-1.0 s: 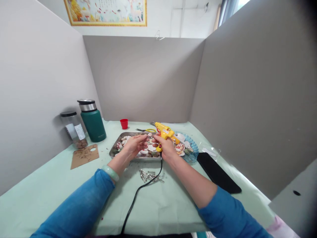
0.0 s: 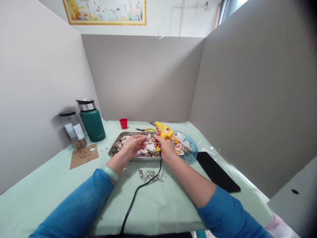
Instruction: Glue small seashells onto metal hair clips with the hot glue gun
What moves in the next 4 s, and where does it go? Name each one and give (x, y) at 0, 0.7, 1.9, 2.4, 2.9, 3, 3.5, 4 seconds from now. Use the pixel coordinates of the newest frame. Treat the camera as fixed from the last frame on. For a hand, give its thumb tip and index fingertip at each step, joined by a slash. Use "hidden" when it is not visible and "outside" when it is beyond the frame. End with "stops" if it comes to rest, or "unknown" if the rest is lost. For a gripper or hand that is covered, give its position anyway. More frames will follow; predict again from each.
yellow hot glue gun: (165, 132) (163, 131) (185, 118) (198, 116) (192, 118) (188, 119) (157, 133) (156, 134)
left hand: (147, 138)/(146, 137) (146, 136)/(145, 138) (165, 133)/(164, 133) (172, 135)/(172, 131) (168, 130)/(167, 130) (162, 129)/(161, 129) (131, 141)/(134, 140) (130, 141)/(133, 139)
right hand: (154, 135)/(156, 134) (153, 136)/(156, 135) (174, 122)/(174, 121) (185, 119)/(187, 119) (181, 122)/(184, 122) (178, 123)/(180, 123) (149, 139)/(151, 138) (148, 142)/(149, 142)

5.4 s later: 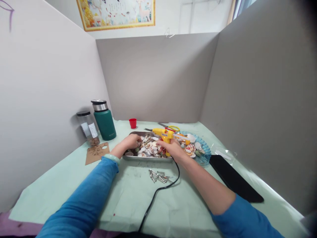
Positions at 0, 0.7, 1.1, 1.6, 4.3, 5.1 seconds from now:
yellow hot glue gun: (166, 135) (167, 134) (167, 134) (167, 134) (178, 131) (178, 131)
left hand: (138, 145)/(141, 143) (152, 156)/(157, 153) (142, 141)/(144, 141) (143, 157)/(143, 154) (159, 139)/(160, 140) (168, 143)/(168, 145)
right hand: (157, 143)/(158, 143) (158, 142)/(159, 141) (159, 142)/(159, 141) (158, 142)/(159, 142) (168, 135)/(169, 134) (168, 134)/(170, 134)

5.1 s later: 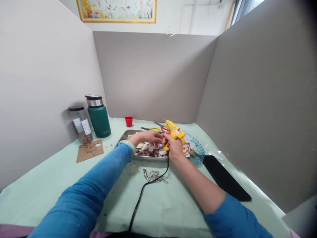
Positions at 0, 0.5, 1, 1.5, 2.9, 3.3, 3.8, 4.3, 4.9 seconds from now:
left hand: (164, 142)/(164, 144) (155, 148)/(158, 148) (162, 148)/(162, 147) (145, 146)/(147, 147) (146, 146)/(148, 147) (153, 144)/(150, 143) (155, 144)/(156, 143) (154, 146)/(152, 141) (158, 143)/(157, 141)
right hand: (165, 134)/(166, 133) (164, 134)/(165, 134) (164, 134)/(164, 134) (164, 134)/(166, 134) (162, 134)/(164, 134) (161, 135)/(162, 135) (158, 138)/(160, 136) stops

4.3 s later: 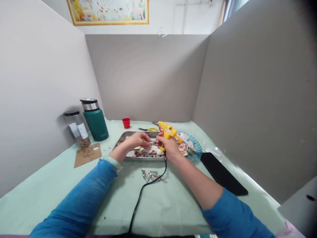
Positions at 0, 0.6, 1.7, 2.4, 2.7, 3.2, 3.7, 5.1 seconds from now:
yellow hot glue gun: (168, 131) (167, 131) (160, 133) (157, 136) stops
small seashell: (151, 140) (155, 140) (145, 131) (142, 131) stops
left hand: (152, 146)/(150, 142) (156, 144)/(155, 142) (146, 132)/(143, 132) (143, 131)/(141, 131) stops
right hand: (157, 136)/(160, 135) (156, 137)/(159, 136) (152, 137)/(152, 141) (150, 140)/(151, 147) stops

